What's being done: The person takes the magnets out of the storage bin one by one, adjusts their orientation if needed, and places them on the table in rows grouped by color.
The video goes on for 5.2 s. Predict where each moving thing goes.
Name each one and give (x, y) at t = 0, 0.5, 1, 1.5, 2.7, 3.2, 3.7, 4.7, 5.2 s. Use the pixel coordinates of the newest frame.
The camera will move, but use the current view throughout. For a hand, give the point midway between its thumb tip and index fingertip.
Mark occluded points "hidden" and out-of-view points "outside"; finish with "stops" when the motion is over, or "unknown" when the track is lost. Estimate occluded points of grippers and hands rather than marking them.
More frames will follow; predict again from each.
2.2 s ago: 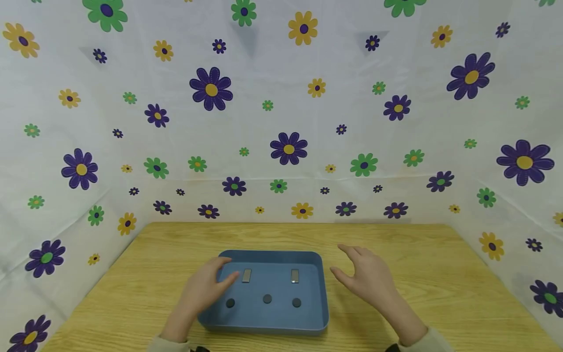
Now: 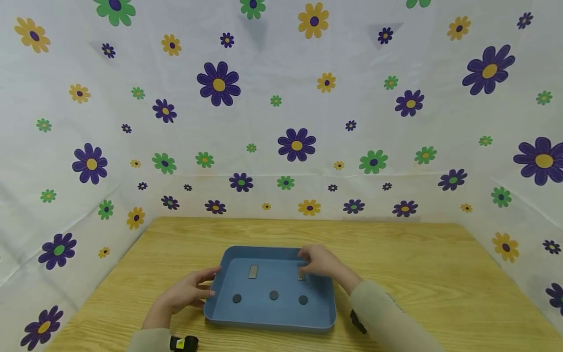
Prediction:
silver rectangular magnet: (302, 274) (301, 272) (301, 271) (301, 271) (301, 267) (302, 266) (302, 265) (319, 248) (339, 250)
right hand: (299, 263) (299, 269) (300, 273) (300, 274) (300, 267) (301, 266) (301, 262) (318, 244) (337, 246)

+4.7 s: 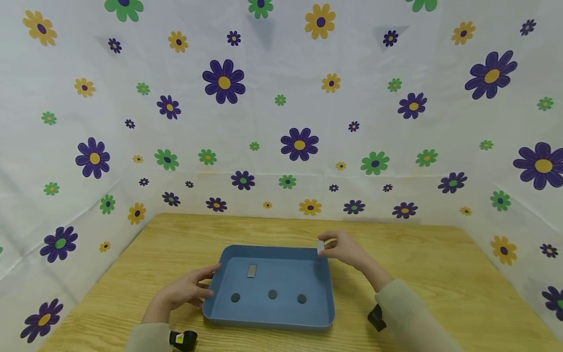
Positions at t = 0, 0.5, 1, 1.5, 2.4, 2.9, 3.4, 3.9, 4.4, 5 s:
silver rectangular magnet: (320, 247) (340, 250) (344, 254) (344, 260) stops
right hand: (319, 243) (337, 245) (343, 250) (345, 257) (342, 263) (343, 263) (342, 263) (341, 263) (340, 263) (337, 245)

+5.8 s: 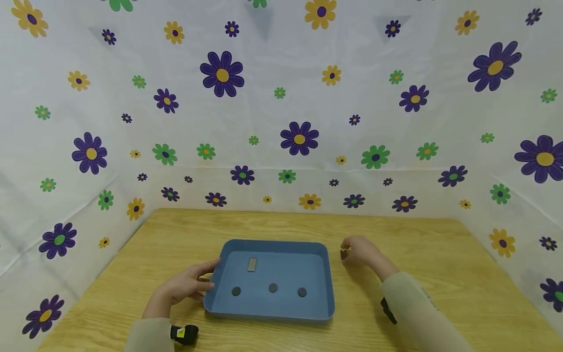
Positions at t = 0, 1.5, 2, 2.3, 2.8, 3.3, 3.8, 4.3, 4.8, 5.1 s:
right hand: (343, 253) (317, 233) (300, 229) (288, 229) (272, 230) (263, 237) (258, 242) (254, 249) (251, 253) (251, 257)

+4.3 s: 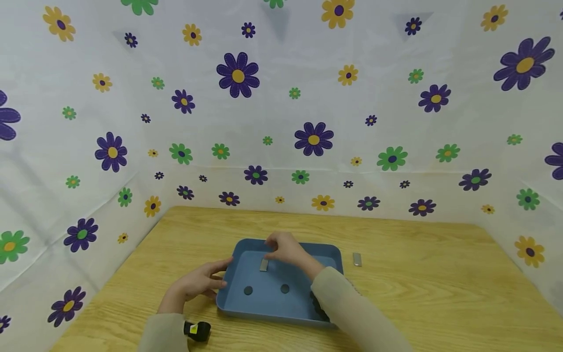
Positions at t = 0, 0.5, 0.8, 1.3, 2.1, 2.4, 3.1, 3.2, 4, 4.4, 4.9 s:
silver rectangular magnet: (264, 265) (264, 265) (264, 265) (264, 264) (265, 264) (266, 266) (267, 266) (266, 266) (272, 253) (275, 242) (283, 241)
right hand: (267, 249) (264, 254) (263, 257) (262, 264) (265, 265) (266, 264) (267, 265) (266, 265) (271, 249) (274, 241) (282, 239)

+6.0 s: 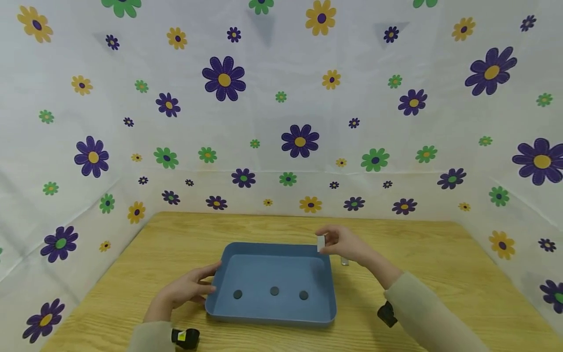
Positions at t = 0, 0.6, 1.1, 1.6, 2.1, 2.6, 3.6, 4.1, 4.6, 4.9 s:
silver rectangular magnet: (320, 243) (348, 248) (367, 251) (374, 254) (374, 258) (378, 259) stops
right hand: (318, 241) (344, 244) (362, 248) (370, 251) (372, 255) (376, 256) (378, 256) (377, 254) (374, 246) (364, 245)

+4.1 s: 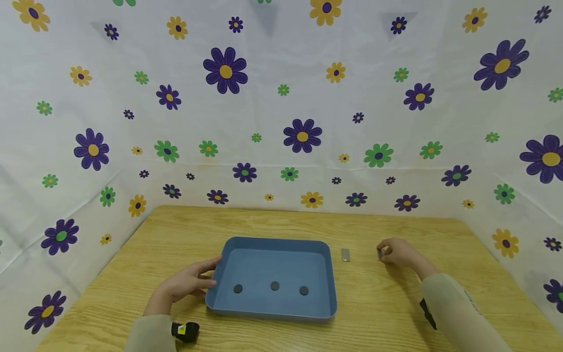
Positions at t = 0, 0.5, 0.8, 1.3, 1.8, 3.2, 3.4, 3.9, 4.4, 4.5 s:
right hand: (379, 251) (376, 243) (366, 242) (340, 249) (313, 262) (305, 280) stops

